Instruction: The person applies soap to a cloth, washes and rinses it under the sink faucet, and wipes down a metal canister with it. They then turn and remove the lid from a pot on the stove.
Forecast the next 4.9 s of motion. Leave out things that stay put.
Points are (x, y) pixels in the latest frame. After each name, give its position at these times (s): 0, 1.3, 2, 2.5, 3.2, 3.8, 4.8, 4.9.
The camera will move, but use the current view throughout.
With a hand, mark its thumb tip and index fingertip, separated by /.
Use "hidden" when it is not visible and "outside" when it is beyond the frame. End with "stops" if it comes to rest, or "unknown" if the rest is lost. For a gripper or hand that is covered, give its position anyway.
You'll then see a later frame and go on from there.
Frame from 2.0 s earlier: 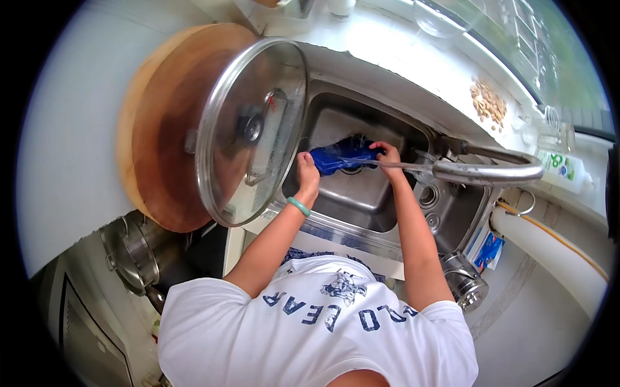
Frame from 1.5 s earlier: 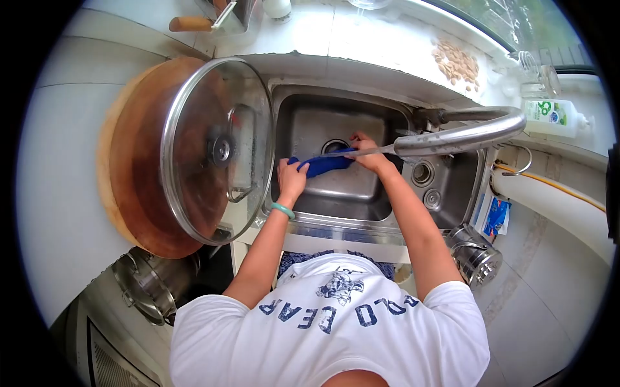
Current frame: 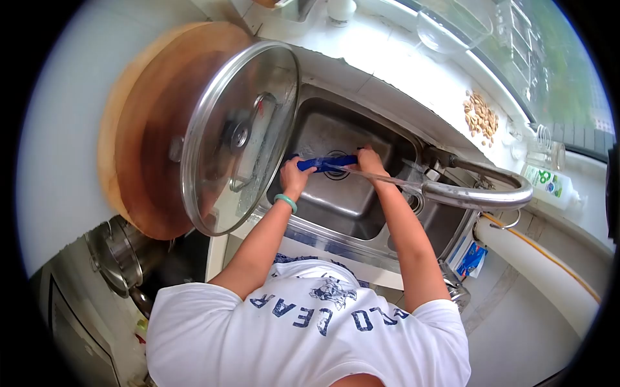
blue cloth: (327, 163) (335, 180) (333, 172) (336, 173) (325, 171) (332, 168) (338, 175) (325, 183)
left hand: (314, 168)/(303, 162) (333, 156)/(339, 158) (314, 163)/(312, 156) (325, 163)/(325, 168) (312, 169)/(311, 168) (318, 165)/(323, 159) (329, 169)/(329, 161) (322, 154)/(332, 157)
right hand: (348, 172)/(352, 158) (338, 142)/(341, 146) (354, 169)/(358, 167) (354, 168)/(357, 167) (329, 171)/(330, 165) (349, 172)/(349, 160) (310, 169)/(320, 161) (320, 153)/(329, 152)

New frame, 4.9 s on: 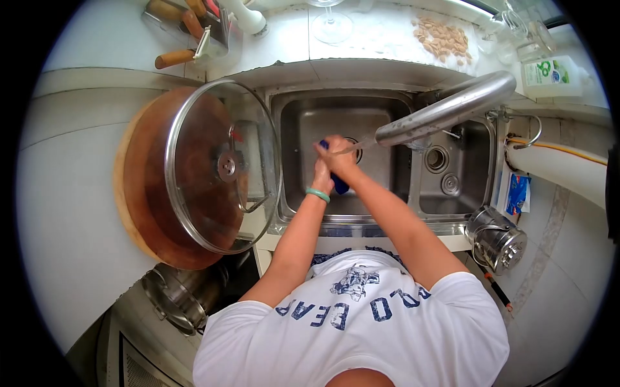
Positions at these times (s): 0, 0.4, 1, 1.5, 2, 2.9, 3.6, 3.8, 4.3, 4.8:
blue cloth: (335, 174) (336, 157) (344, 167) (352, 174) (355, 179) (366, 187) (365, 178) (365, 183) (371, 215) (357, 180)
left hand: (321, 149)/(333, 147) (325, 171)/(309, 147) (333, 160)/(338, 162) (346, 169)/(353, 170) (355, 183)/(365, 175) (362, 207)/(355, 197) (362, 188)/(356, 181) (366, 188)/(366, 194) (384, 219)/(381, 227) (344, 187)/(341, 181)
right hand: (316, 149)/(326, 144) (351, 160)/(346, 135) (349, 166)/(362, 158) (406, 148)/(406, 150) (446, 129)/(440, 135) (378, 191)/(374, 183) (377, 190)/(371, 161) (385, 199)/(377, 182) (374, 199)/(369, 193) (362, 188)/(361, 183)

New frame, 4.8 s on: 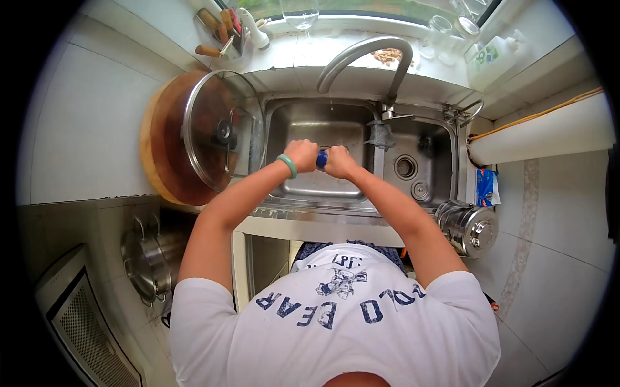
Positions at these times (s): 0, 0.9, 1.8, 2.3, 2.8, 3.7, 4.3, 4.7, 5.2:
blue cloth: (322, 159) (324, 148) (312, 137) (307, 137) (308, 140) (311, 162) (284, 156) (280, 170) (274, 176)
small metal sink strainer cup: (325, 156) (325, 156) (325, 156) (325, 156) (325, 156) (325, 156) (325, 156) (324, 158) (305, 152)
left hand: (311, 162)/(309, 158) (318, 135)/(315, 135) (303, 135)/(308, 130) (305, 136)/(296, 123) (306, 142)/(303, 129) (300, 148)/(311, 148) (286, 159)/(284, 160) (281, 174)/(281, 175) (273, 181)/(273, 183)
right hand: (326, 165)/(326, 162) (319, 157)/(324, 157) (397, 121)/(402, 120) (396, 123)/(400, 126) (332, 134)/(337, 123) (302, 144)/(309, 144) (330, 168)/(331, 168) (327, 167)/(329, 170) (307, 164)/(309, 166)

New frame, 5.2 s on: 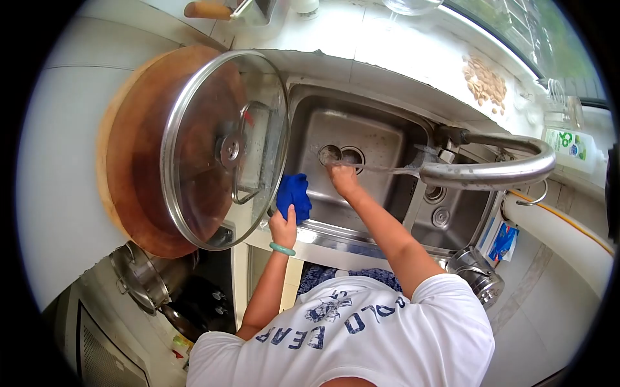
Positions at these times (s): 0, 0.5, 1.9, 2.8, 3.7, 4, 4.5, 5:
small metal sink strainer cup: (330, 156) (339, 159) (338, 159) (334, 162) (326, 164) (328, 164) (353, 140) (348, 162)
right hand: (331, 171)/(332, 172) (331, 171)/(333, 169) (334, 175)/(334, 175) (336, 176)/(334, 172) (335, 164)/(332, 163) (339, 164)/(336, 161) (353, 148)/(352, 144) (354, 170)/(352, 168)

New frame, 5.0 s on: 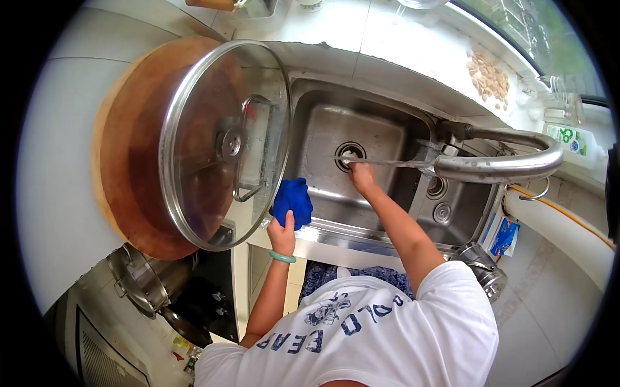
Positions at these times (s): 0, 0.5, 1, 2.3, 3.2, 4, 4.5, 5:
blue cloth: (292, 202) (293, 202) (295, 201) (337, 161) (353, 157) (361, 162) (370, 170) (358, 153)
small metal sink strainer cup: (349, 158) (345, 171) (361, 150) hidden hidden (352, 158) stops
left hand: (290, 211)/(291, 211) (290, 210)/(291, 208) (293, 208)/(293, 206) (329, 167)/(327, 156) (330, 143)/(328, 137) (340, 180)/(333, 168) (335, 150)/(358, 150) (346, 165)/(350, 138)
right hand: (355, 166)/(354, 164) (349, 186)/(350, 187) (363, 167)/(364, 166) (339, 156)/(335, 156) (376, 170)/(389, 160) (379, 155)/(380, 148) (351, 189)/(353, 169) (409, 187)/(407, 178)

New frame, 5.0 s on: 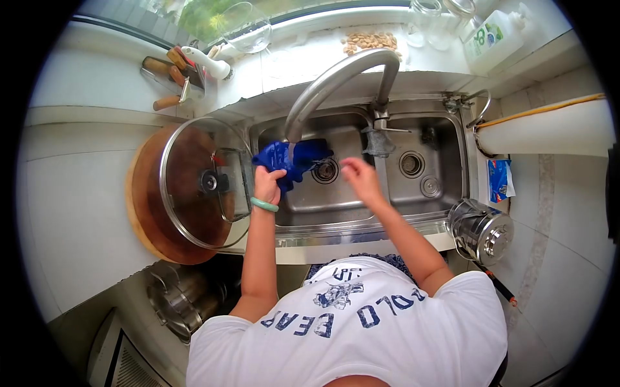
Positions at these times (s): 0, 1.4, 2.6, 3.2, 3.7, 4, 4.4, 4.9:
blue cloth: (291, 160) (326, 182) (322, 181) (330, 188) (324, 182) (324, 181) (325, 198) (325, 200)
left hand: (285, 171)/(281, 152) (336, 201)/(321, 174) (317, 183)/(328, 191) (317, 192)/(317, 190) (317, 172)/(314, 173) (313, 182)/(312, 180) (329, 217)/(325, 222) (321, 214)/(318, 206)
right hand: (346, 169)/(344, 162) (328, 189)/(317, 172) (320, 162)/(320, 150) (336, 197)/(342, 193) (318, 196)/(324, 200) (324, 194)/(326, 189) (329, 188)/(316, 182) (337, 196)/(335, 192)

